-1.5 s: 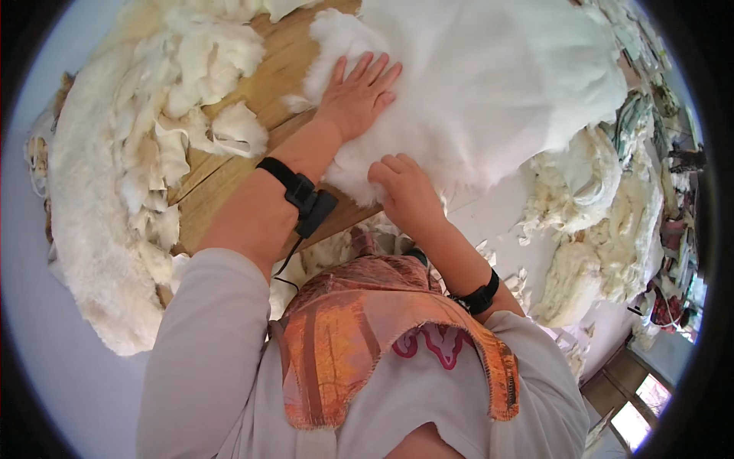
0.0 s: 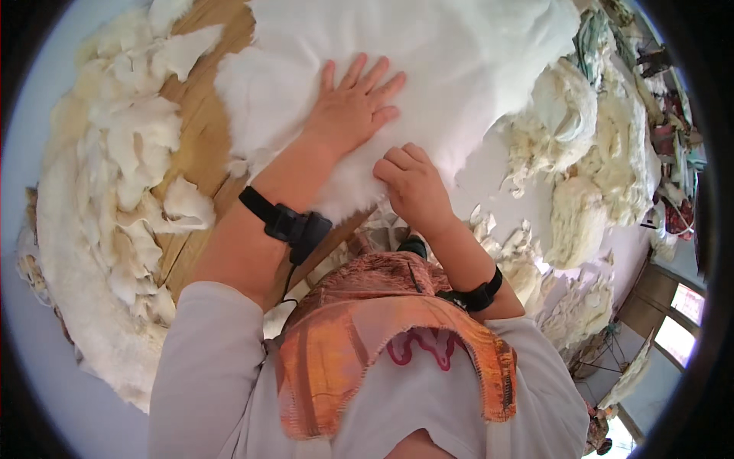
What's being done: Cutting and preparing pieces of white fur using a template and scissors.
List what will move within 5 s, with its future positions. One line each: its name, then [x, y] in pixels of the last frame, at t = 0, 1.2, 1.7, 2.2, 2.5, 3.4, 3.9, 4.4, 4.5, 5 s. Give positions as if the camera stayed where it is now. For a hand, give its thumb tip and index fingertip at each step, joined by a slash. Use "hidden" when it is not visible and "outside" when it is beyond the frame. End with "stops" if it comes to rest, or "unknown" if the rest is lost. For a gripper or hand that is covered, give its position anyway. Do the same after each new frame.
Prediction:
large white fur pelt: [390, 63] [456, 27] [457, 7] [443, 1] [433, 13] [398, 11] [390, 15] [392, 11] [392, 14] [383, 20]
left hand: [391, 111]/[398, 78] [334, 110]/[317, 77] [349, 90]/[322, 62] [254, 137]/[230, 140] [206, 200]/[187, 216] [179, 206]/[167, 202] [191, 100]/[183, 121] [187, 70]/[164, 89] [184, 75]/[169, 94] [182, 108]/[172, 113]
right hand: [395, 188]/[383, 181] [526, 35]/[524, 22] [518, 18]/outside outside outside outside outside outside outside outside

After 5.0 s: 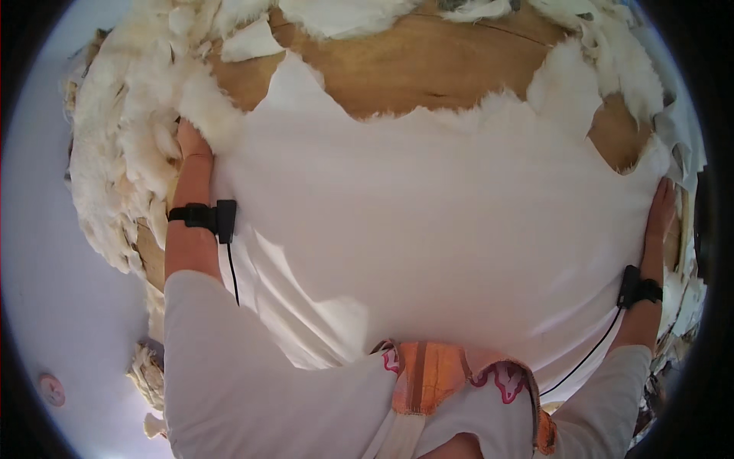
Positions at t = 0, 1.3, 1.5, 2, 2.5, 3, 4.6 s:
large white fur pelt: [424, 224] [467, 229] [481, 232] [477, 236] [511, 268] [544, 269] [444, 341]
pale gray template sheet: [685, 132] [685, 132] [685, 132] [685, 132] [685, 132] [685, 132] [557, 309]
left hand: [218, 112]/[213, 105] [218, 208]/[198, 188] [240, 196]/[222, 173] [251, 146]/[231, 126] [551, 301]/[579, 279] [541, 327]/[572, 300] [467, 391]/[450, 345]
right hand: [660, 179]/[663, 174] [615, 226]/[632, 200] [624, 246]/[643, 226] [602, 243]/[618, 220] [584, 353]/[589, 351] [619, 343]/[622, 338] [557, 372]/[559, 364]

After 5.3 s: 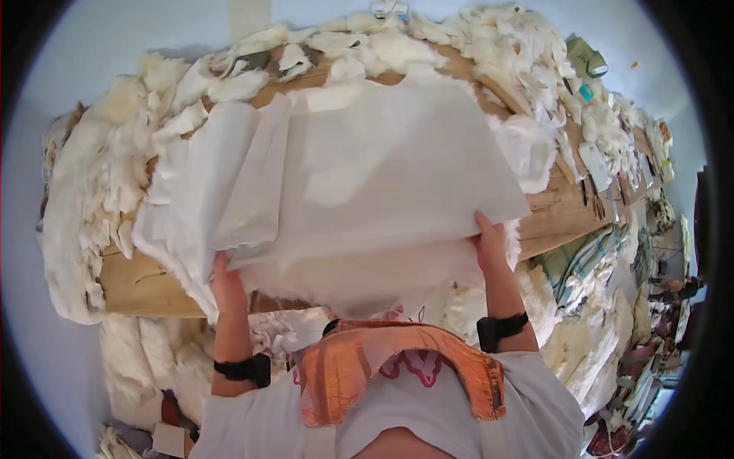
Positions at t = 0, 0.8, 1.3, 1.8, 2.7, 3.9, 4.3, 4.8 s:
pale gray template sheet: [361, 172] [359, 205] [354, 200] [345, 206] [338, 206] [314, 204] [322, 207] [346, 198]
left hand: [221, 250]/[216, 240] [206, 221]/[195, 203] [193, 229]/[183, 210] [190, 231]/[181, 212] [217, 216]/[206, 203] [156, 234]/[153, 227] [134, 250]/[127, 241] [210, 204]/[205, 182]
right hand: [478, 211]/[479, 204] [495, 247]/[510, 230] [489, 259]/[500, 240] [493, 260]/[491, 241] [508, 247]/[503, 230] [515, 257]/[514, 240] [498, 253]/[496, 238] [498, 257]/[499, 239]

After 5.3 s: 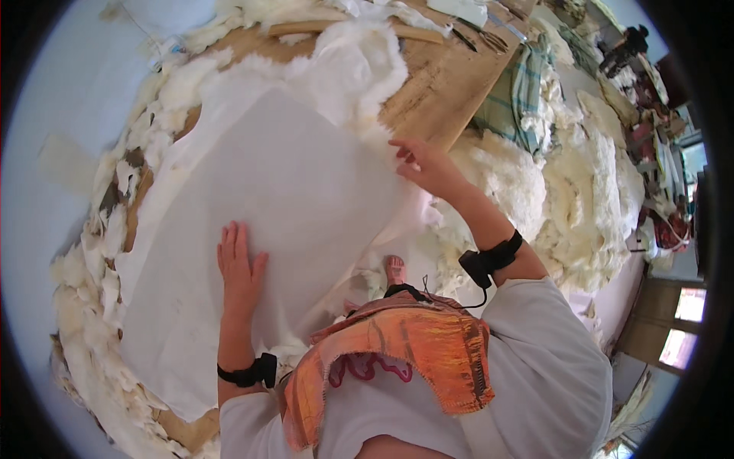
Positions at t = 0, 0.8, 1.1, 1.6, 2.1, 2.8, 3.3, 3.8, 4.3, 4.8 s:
large white fur pelt: [310, 80] [310, 80] [310, 80] [208, 142] [354, 253] stops
pale gray template sheet: [258, 235] [238, 249] [232, 257] [237, 254] [246, 257] [218, 286] [217, 259] [214, 254] [223, 233] [227, 235]
left hand: [258, 254]/[238, 226] [241, 242]/[219, 220] [174, 210]/[157, 202] [153, 160]/[146, 157] [128, 204]/[127, 200] [163, 387]/[162, 389] [171, 404]/[174, 408] [168, 403]/[168, 408] [159, 382]/[150, 383] unknown
right hand: [399, 167]/[392, 144] [343, 143]/[336, 124] [342, 136]/[337, 122] [351, 132]/[344, 122] [349, 130]/[343, 121] [321, 95]/[325, 89] [274, 85]/[282, 77] [273, 87]/[279, 80] [307, 93]/[321, 94] [320, 107]/[331, 103]

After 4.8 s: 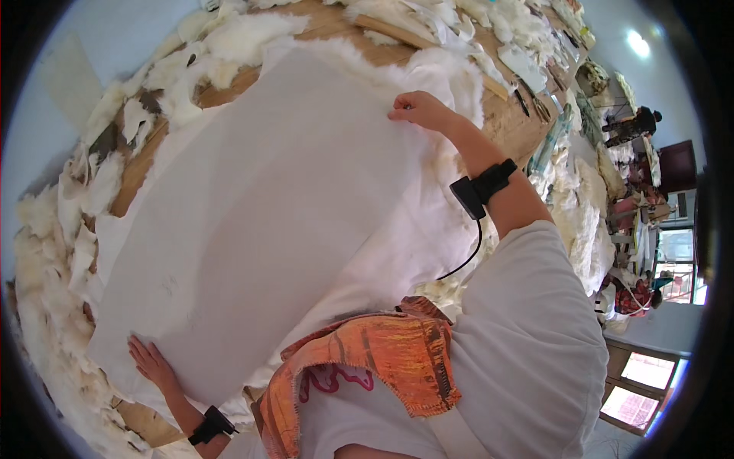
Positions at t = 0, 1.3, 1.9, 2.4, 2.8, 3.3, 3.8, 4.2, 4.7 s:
large white fur pelt: [384, 258] [384, 258] [384, 258] [384, 258] [384, 258] [272, 357] [266, 349] [276, 337] [293, 340]
pale gray template sheet: [247, 224] [249, 226] [207, 268] [201, 271] [200, 261] [191, 270] [173, 299] [201, 254] [199, 263]
right hand: [391, 120]/[400, 120] [388, 110]/[392, 109] [411, 92]/[419, 93] [420, 96]/[425, 94] [430, 100]/[434, 99] [431, 98]/[436, 96] [283, 141]/[270, 117] [245, 180]/[238, 152] [235, 194]/[229, 165]

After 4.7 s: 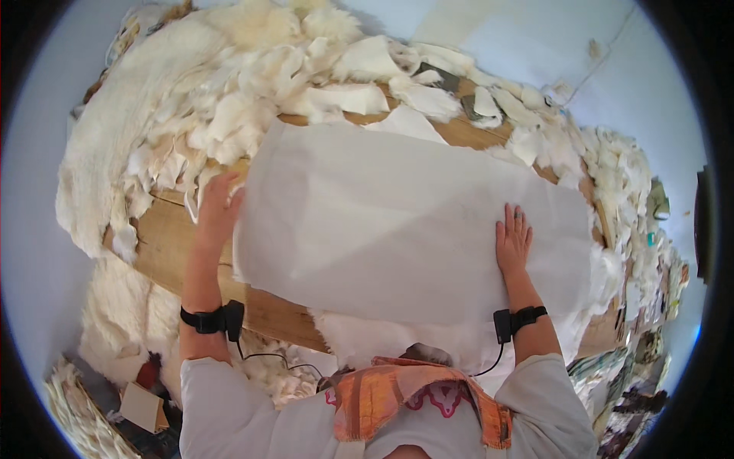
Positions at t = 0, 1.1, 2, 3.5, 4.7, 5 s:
large white fur pelt: [407, 336] [407, 336] [407, 336] [495, 331] [458, 343] [440, 342]
pale gray template sheet: [407, 224] [423, 232] [500, 262] [527, 252] [553, 250] [560, 253]
left hand: [247, 193]/[242, 177] [351, 137]/[353, 122] [444, 304]/[469, 274] [552, 266]/[565, 249] [564, 276]/[575, 262] [562, 273]/[573, 261]
right hand: [499, 223]/[509, 204] [492, 227]/[505, 207] [583, 291]/[584, 286] [575, 309]/[575, 302] [567, 319]/[570, 314] [564, 324]/[565, 320]

